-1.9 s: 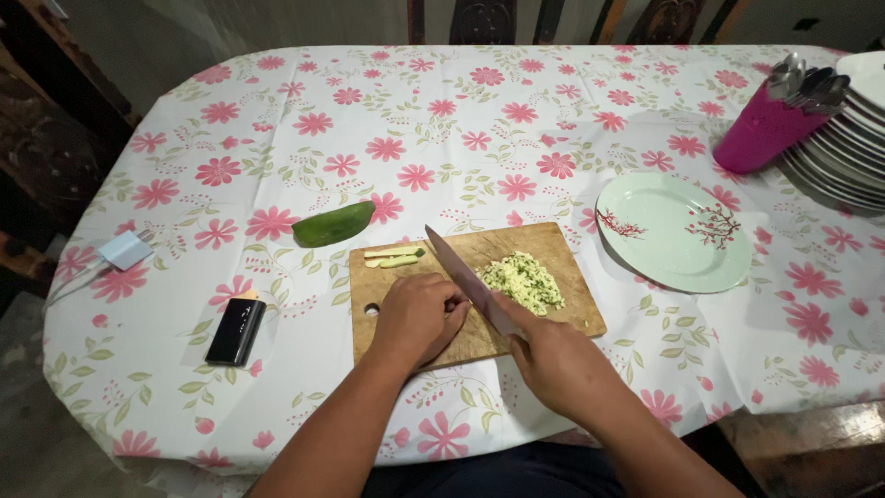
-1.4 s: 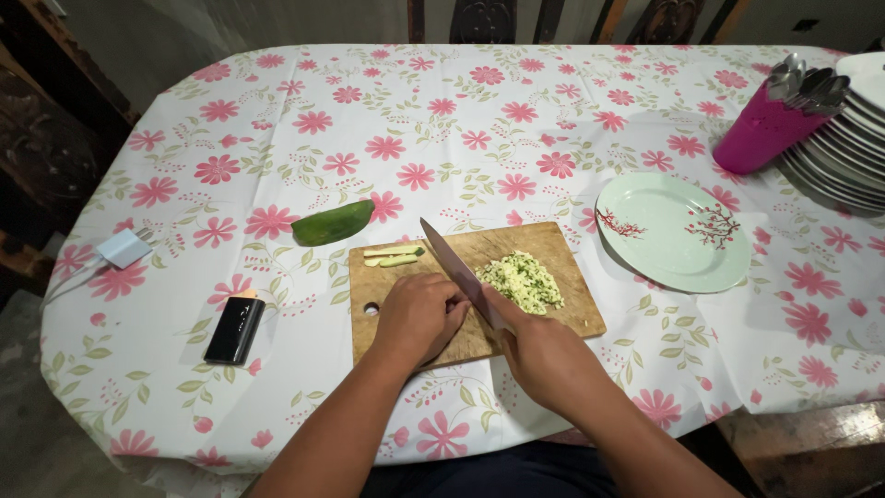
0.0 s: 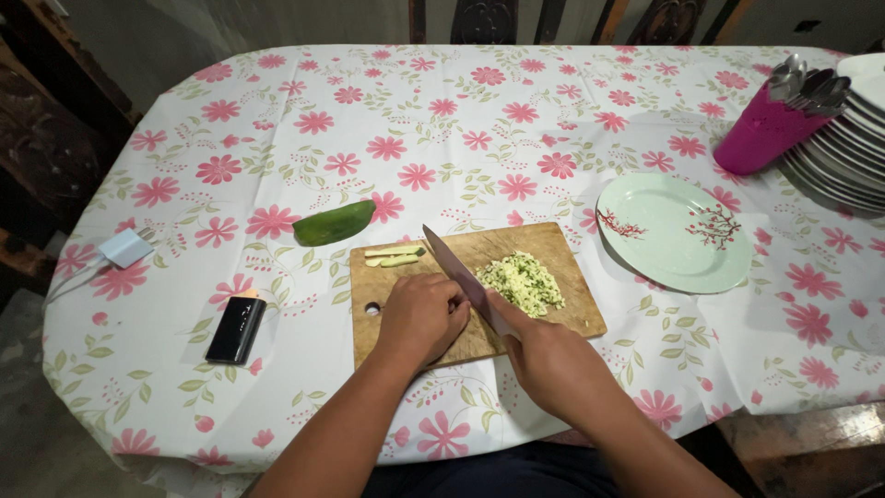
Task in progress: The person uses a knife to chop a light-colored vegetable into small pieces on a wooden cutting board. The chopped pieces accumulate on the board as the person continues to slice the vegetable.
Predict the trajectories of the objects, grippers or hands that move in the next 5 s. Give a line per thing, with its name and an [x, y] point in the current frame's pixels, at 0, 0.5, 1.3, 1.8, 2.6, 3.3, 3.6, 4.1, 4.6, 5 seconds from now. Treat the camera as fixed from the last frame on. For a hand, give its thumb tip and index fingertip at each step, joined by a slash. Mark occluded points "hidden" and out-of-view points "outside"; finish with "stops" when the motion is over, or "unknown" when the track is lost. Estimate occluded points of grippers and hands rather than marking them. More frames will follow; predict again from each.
large kitchen knife: [473, 289] [469, 282] [474, 293] [472, 289] [473, 292] [471, 293] [490, 283] [480, 289] [482, 292] [478, 299]
left hand: [467, 305]/[457, 306] [467, 306]/[455, 308] [466, 305]/[456, 309] [467, 307]/[455, 307] [465, 303]/[449, 307] [463, 303]/[451, 308] [455, 296]/[450, 301] [444, 287]/[450, 275] [404, 275]/[403, 257] [408, 275]/[406, 269]

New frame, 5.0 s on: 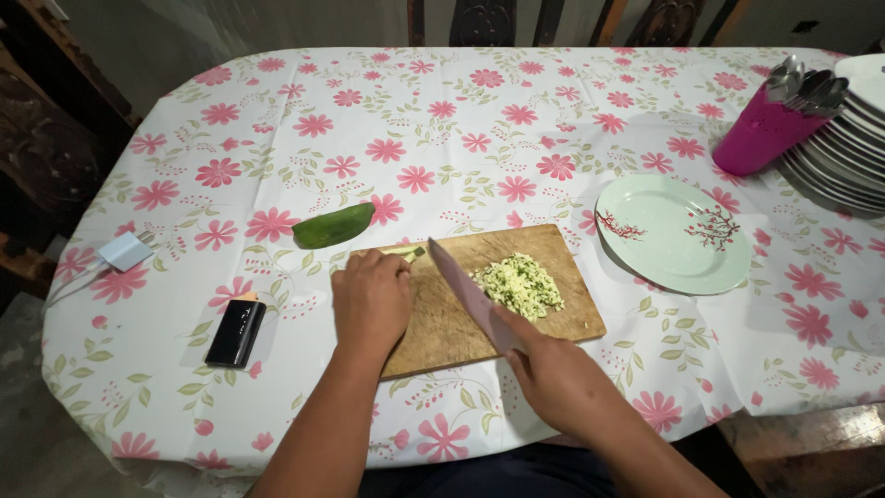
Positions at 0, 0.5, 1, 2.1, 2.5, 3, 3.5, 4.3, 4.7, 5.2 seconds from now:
large kitchen knife: [476, 300] [478, 298] [474, 297] [480, 287] [471, 277] [482, 290] [476, 283] [481, 291] [479, 287] [468, 275]
pale vegetable strip: [401, 270] [409, 275] [416, 281] [465, 302] stops
left hand: [406, 277]/[404, 271] [409, 279]/[405, 271] [420, 284]/[416, 277] [467, 306]/[467, 301] stops
right hand: [510, 355]/[500, 301] [514, 351]/[502, 296] [510, 352]/[498, 298] [515, 342]/[502, 288] [500, 323]/[495, 281] [511, 340]/[505, 291] [505, 334]/[502, 297] [514, 339]/[509, 302] [518, 340]/[506, 297] [497, 325]/[497, 290]

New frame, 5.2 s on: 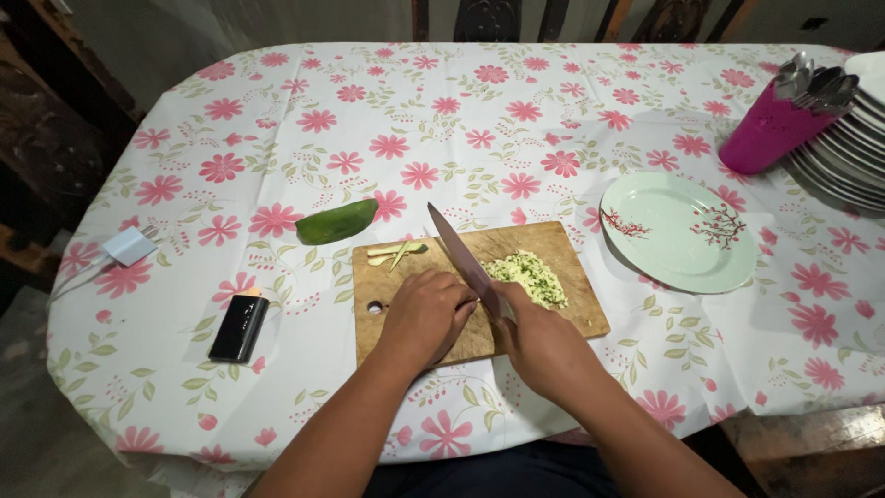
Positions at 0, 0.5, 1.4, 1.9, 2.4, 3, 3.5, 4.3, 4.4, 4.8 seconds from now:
large kitchen knife: [472, 271] [473, 279] [475, 278] [468, 270] [488, 285] [479, 281] [466, 264] [485, 284] stops
right hand: [500, 321]/[500, 286] [501, 323]/[499, 293] [510, 330]/[501, 291] [498, 318]/[494, 283] [524, 339]/[511, 294] [515, 334]/[505, 293] [493, 316]/[489, 277] [521, 332]/[510, 294] stops

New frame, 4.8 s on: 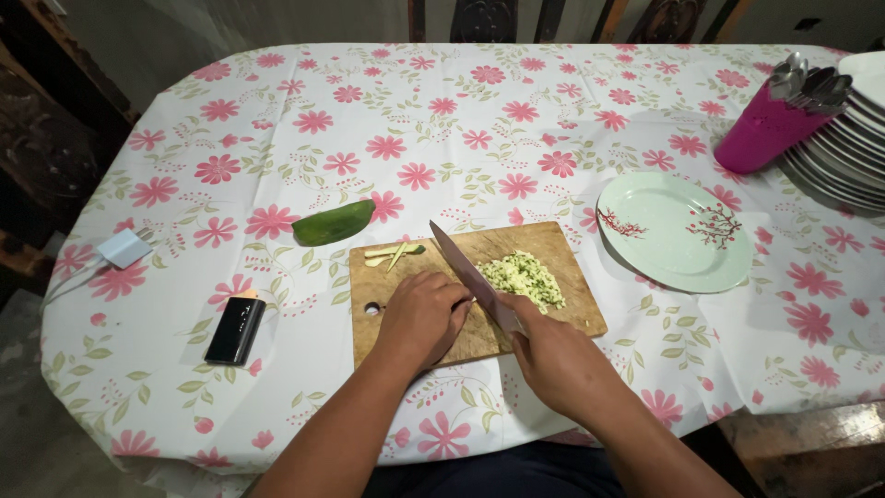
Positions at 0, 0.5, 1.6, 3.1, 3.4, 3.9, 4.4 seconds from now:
large kitchen knife: [478, 285] [479, 286] [465, 268] [465, 265] [473, 280] [484, 287] [475, 281]
right hand: [516, 338]/[506, 297] [516, 339]/[503, 294] [493, 318]/[489, 281] [492, 317]/[488, 277] [504, 330]/[498, 292] [522, 340]/[508, 291] [510, 338]/[500, 292]

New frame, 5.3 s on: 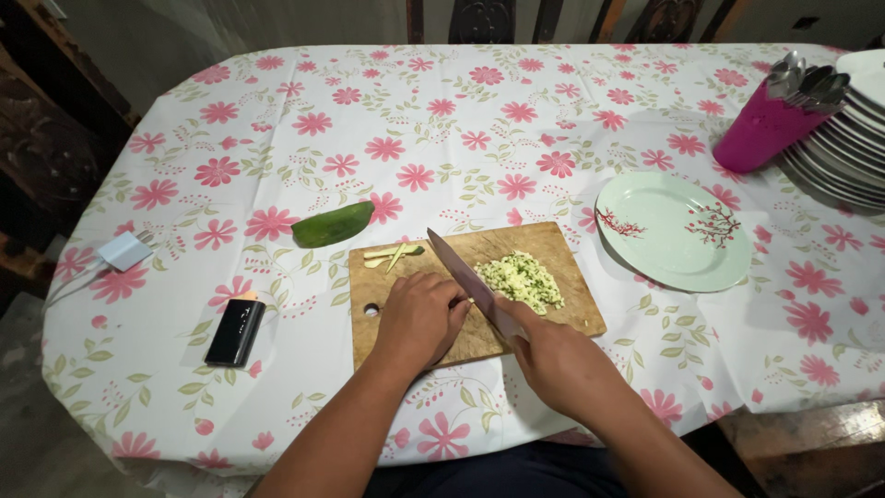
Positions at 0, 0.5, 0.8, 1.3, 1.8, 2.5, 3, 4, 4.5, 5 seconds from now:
large kitchen knife: [478, 290] [484, 291] [481, 291] [466, 270] [480, 291] [473, 285] [469, 277] [482, 293] [475, 285] [477, 287]
right hand: [514, 343]/[501, 293] [521, 343]/[505, 291] [516, 344]/[502, 295] [494, 318]/[489, 279] [518, 342]/[502, 293] [511, 341]/[499, 290] [497, 329]/[492, 285] [517, 346]/[503, 290] [510, 342]/[494, 293] [512, 338]/[502, 291]

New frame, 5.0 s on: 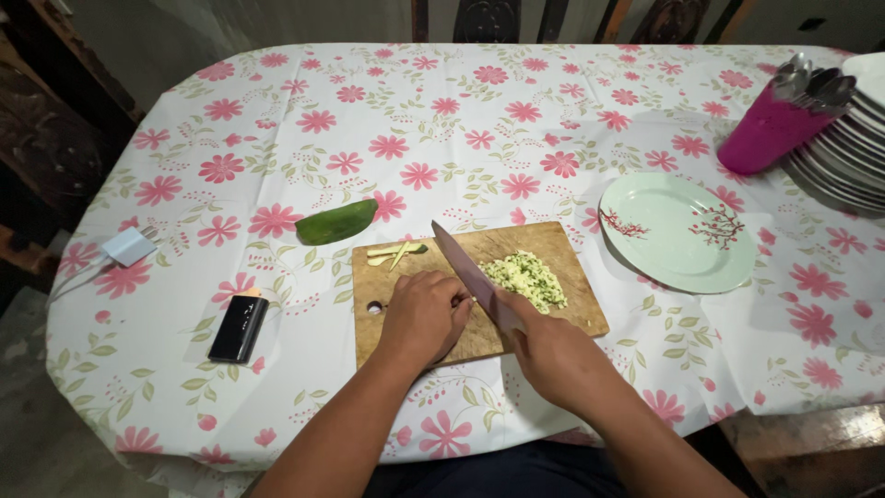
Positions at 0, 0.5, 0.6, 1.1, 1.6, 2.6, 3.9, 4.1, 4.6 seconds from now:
right hand: [513, 336]/[503, 289] [516, 341]/[502, 291] [516, 341]/[501, 292] [495, 323]/[491, 282] [526, 344]/[515, 294] [492, 322]/[491, 284] [489, 323]/[486, 280] [495, 324]/[489, 281] [517, 337]/[505, 286]

